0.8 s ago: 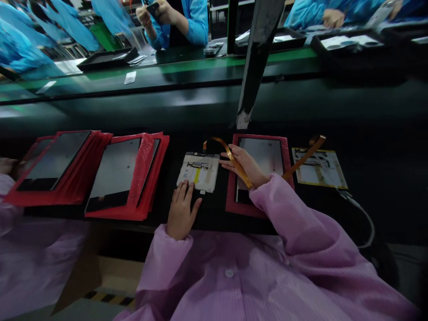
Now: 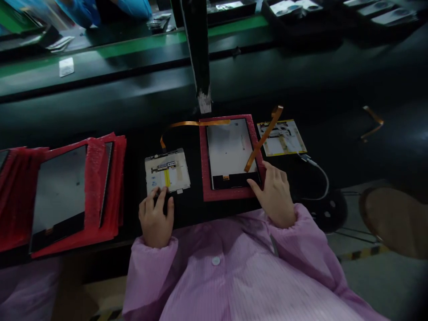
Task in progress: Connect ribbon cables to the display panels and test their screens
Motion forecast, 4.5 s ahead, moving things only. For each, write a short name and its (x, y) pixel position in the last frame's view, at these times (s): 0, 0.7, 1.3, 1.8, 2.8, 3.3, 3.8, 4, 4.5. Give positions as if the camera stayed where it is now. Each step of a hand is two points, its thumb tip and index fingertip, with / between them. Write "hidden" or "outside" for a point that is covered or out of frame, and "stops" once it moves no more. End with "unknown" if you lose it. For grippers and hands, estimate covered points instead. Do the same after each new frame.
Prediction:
orange ribbon cable: (189, 123) (189, 123) (189, 123) (189, 123) (146, 128) (137, 134) (126, 142) (120, 146) (107, 149)
left hand: (171, 197)/(166, 187) (165, 203)/(159, 192) (191, 207)/(194, 195) (191, 207)/(193, 196) (171, 198)/(157, 188) (177, 185)/(155, 174) (172, 177)/(152, 166) stops
right hand: (251, 176)/(258, 162) (238, 181)/(239, 168) (260, 169)/(244, 160) (249, 162)/(236, 149) (198, 140)/(201, 138) unknown

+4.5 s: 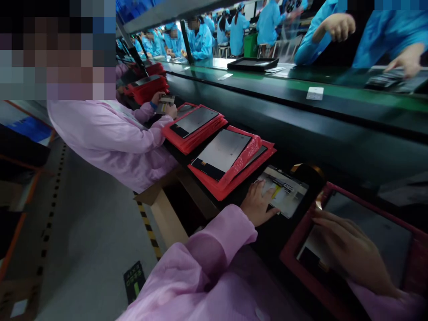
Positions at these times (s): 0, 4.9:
orange ribbon cable: (321, 177) (334, 185)
left hand: (283, 213)/(274, 190) (322, 287)/(332, 266)
right hand: (323, 228)/(311, 225) (336, 232)/(337, 215)

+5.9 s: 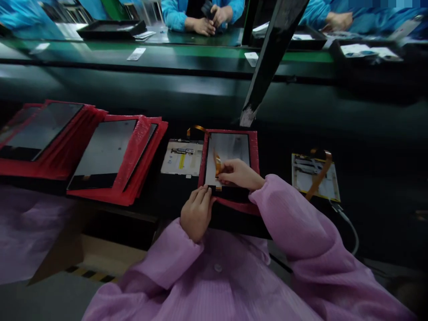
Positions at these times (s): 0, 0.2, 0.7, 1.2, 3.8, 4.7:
display panel on red bubble wrap: (229, 166) (229, 166) (229, 166) (229, 166) (61, 140) (99, 154)
orange ribbon cable: (212, 145) (211, 147) (210, 149) (210, 149) hidden (209, 126)
left hand: (214, 198)/(212, 190) (213, 197)/(212, 189) (215, 200)/(217, 189) (213, 197)/(215, 187) (47, 188)/(72, 159) (23, 159)/(28, 165)
right hand: (219, 178)/(220, 178) (219, 178)/(222, 180) (219, 181)/(218, 184) (218, 182)/(219, 186) unknown

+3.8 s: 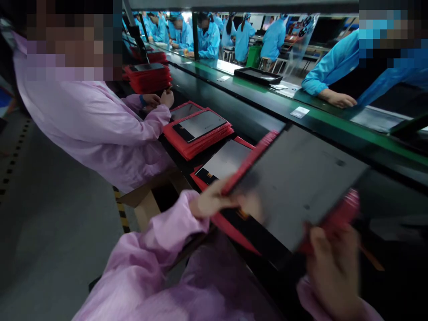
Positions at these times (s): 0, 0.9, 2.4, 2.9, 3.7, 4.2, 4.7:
display panel on red bubble wrap: (294, 189) (229, 168) stops
display panel on red bubble wrap: (199, 125) (198, 125) (198, 124) (216, 151) (273, 237) outside (355, 318)
left hand: (247, 203)/(250, 181) (184, 138)/(181, 141) (185, 123)/(182, 125) unknown

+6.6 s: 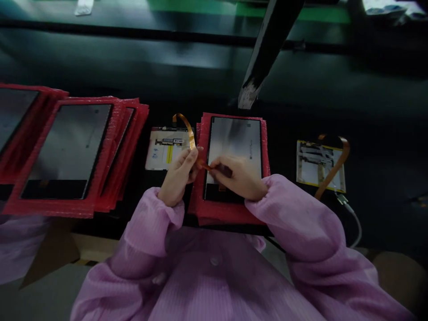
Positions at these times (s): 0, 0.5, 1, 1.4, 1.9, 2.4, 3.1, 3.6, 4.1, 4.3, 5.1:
display panel on red bubble wrap: (234, 159) (234, 159) (233, 160) (231, 156) (221, 148) stops
orange ribbon cable: (190, 132) (179, 130) (167, 135) (175, 129) (180, 134) (182, 138) (197, 140) (201, 140) stops
left hand: (198, 147)/(204, 152) (204, 140)/(214, 142) (196, 133)/(210, 134) (190, 125)/(206, 127) (195, 125)/(210, 120) (203, 142)/(208, 139) (204, 190)/(211, 182) (204, 188)/(210, 182) (205, 188)/(207, 178) stops
right hand: (212, 170)/(210, 170) (212, 166)/(213, 171) (239, 162)/(248, 150) (254, 160)/(255, 149) (197, 158)/(203, 161) (205, 163)/(208, 160) (207, 170)/(212, 167) (210, 171)/(216, 169) stops

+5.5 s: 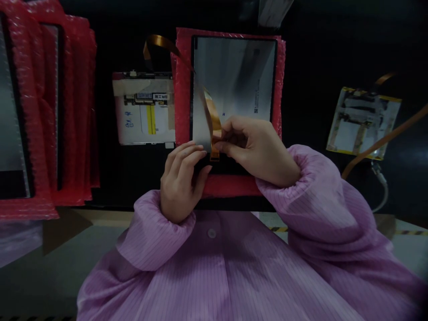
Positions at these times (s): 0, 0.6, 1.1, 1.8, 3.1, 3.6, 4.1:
left hand: (207, 166)/(209, 154) (207, 167)/(209, 155) (207, 167)/(209, 155) (207, 166)/(209, 154) (206, 171)/(217, 163) stops
right hand: (212, 144)/(221, 145) (210, 145)/(220, 145) (217, 152)/(216, 152) (217, 152)/(214, 155) (215, 153)/(215, 160) (218, 151)/(213, 155) (217, 148)/(212, 150)

